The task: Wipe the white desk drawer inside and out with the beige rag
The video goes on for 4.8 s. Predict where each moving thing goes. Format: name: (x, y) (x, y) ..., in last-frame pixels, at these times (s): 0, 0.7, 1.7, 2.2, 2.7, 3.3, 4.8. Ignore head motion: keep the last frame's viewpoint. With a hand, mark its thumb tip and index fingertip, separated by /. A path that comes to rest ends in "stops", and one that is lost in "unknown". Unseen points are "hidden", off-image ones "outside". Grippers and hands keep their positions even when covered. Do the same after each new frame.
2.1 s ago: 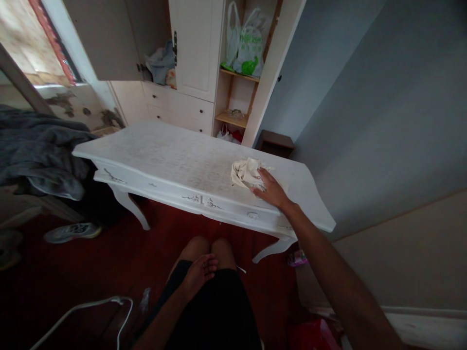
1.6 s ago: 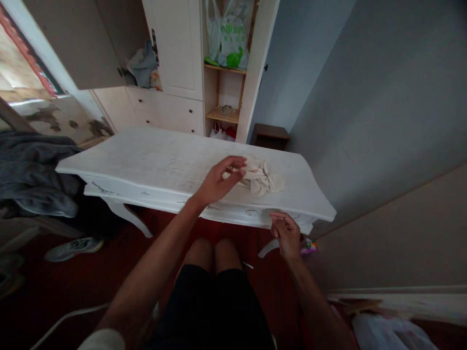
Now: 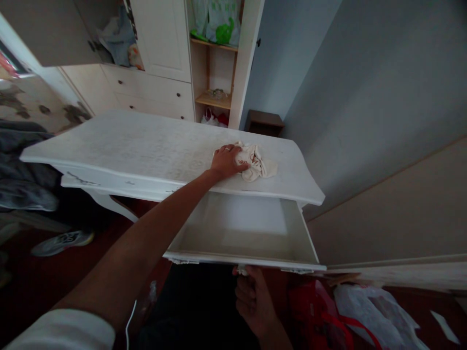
beige rag: (250, 161) (236, 186) (216, 237) (214, 218) (212, 220) (211, 221) (227, 222)
white desk drawer: (244, 235) (242, 249) (246, 249) (245, 251) (245, 249) stops
left hand: (248, 165)/(240, 150) (229, 191)/(221, 178) (225, 237)/(211, 227) (218, 217)/(207, 208) unknown
right hand: (245, 267)/(236, 275) (241, 286)/(231, 292) (241, 287)/(229, 293) (239, 286)/(227, 293) (239, 288)/(228, 292) (239, 287)/(229, 293) (243, 288)/(232, 298)

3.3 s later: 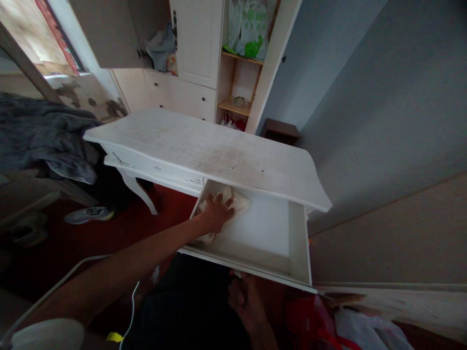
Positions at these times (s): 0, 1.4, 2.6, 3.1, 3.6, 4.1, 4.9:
beige rag: (222, 210) (235, 214) hidden (245, 231) (218, 221) (232, 204) (258, 213)
white desk drawer: (251, 239) (251, 238) (243, 231) (248, 235) (250, 237) stops
left hand: (220, 226)/(234, 211) (252, 202)/(252, 194) unknown
right hand: (240, 270)/(231, 276) (244, 272)/(232, 280) (245, 272)/(231, 280) (243, 273)/(242, 296) stops

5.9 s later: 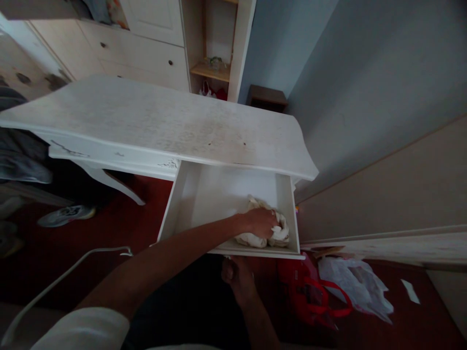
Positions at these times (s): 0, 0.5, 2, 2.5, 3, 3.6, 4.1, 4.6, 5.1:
beige rag: (266, 224) (205, 227) (175, 215) (227, 260) (283, 238) (277, 194) (223, 135) (219, 134) (218, 134)
left hand: (270, 232)/(271, 233) (200, 225)/(217, 227) (151, 228)/(176, 213) (225, 276)/(237, 253) (304, 234)/(304, 232) (292, 179)/(291, 179) (228, 127)/(232, 119) (207, 134)/(203, 113) (207, 134)/(203, 112)
right hand: (230, 252)/(231, 265) (229, 252)/(229, 261) (229, 252)/(227, 261) (236, 253)/(228, 254) unknown

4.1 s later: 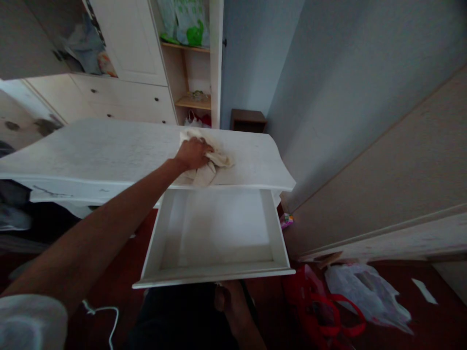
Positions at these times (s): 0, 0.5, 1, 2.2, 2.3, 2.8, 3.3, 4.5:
beige rag: (204, 160) (200, 160) (199, 161) (199, 161) (199, 161) (199, 161) (200, 163) (158, 215)
white desk drawer: (216, 238) (217, 236) (217, 229) (222, 197) stops
left hand: (207, 154)/(211, 146) (188, 163)/(184, 144) (188, 162)/(184, 143) (188, 163)/(185, 144) (188, 163)/(185, 144) (186, 163)/(184, 144) (191, 154)/(187, 147) (154, 213)/(147, 199)
right hand: (222, 275)/(217, 293) (222, 276)/(213, 291) (227, 263)/(211, 274) (224, 192)/(215, 198) (224, 192)/(216, 198) (223, 201)/(223, 203) (265, 159)/(266, 158) (264, 161)/(264, 161)

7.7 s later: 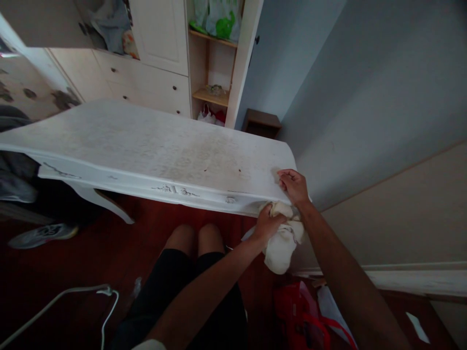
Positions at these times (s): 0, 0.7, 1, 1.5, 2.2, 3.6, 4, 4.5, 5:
beige rag: (282, 233) (233, 154) (230, 161) (223, 162) stops
white desk drawer: (231, 200) (231, 200) (231, 200) (231, 200) (231, 200) (231, 202) (230, 212) (228, 231) (233, 243)
left hand: (285, 218)/(283, 211) (231, 168)/(239, 158) (231, 172)/(239, 152) (164, 142)/(166, 143) (164, 143)/(166, 143) (229, 199)/(235, 206) (228, 217)/(233, 225) (222, 259)/(228, 270) (225, 286)/(235, 294)

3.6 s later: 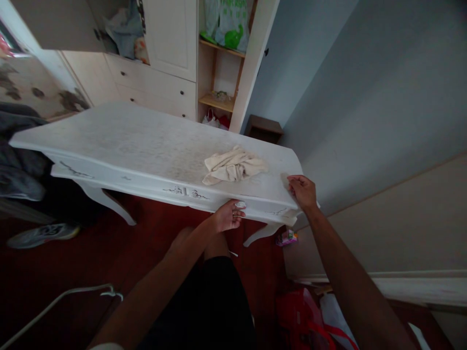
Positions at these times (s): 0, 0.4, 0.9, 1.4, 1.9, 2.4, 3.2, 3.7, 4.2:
beige rag: (233, 165) (233, 165) (233, 165) (233, 165) (233, 165) (223, 168) (258, 218) (259, 234) (254, 218)
white desk drawer: (240, 205) (240, 215) (239, 233) (243, 246) (239, 251) (238, 250) (238, 248) (236, 246) (235, 244)
left hand: (239, 202)/(245, 209) (239, 219)/(244, 228) (236, 261)/(241, 272) (239, 289)/(247, 297) (233, 292)/(242, 304) unknown
right hand: (289, 179)/(288, 179) (290, 179)/(288, 179) (289, 179)/(287, 180) (283, 179)/(283, 179) (237, 165)/(251, 140) (228, 176)/(226, 162) (256, 230)/(261, 212) (246, 234)/(265, 218) (240, 203)/(249, 199)

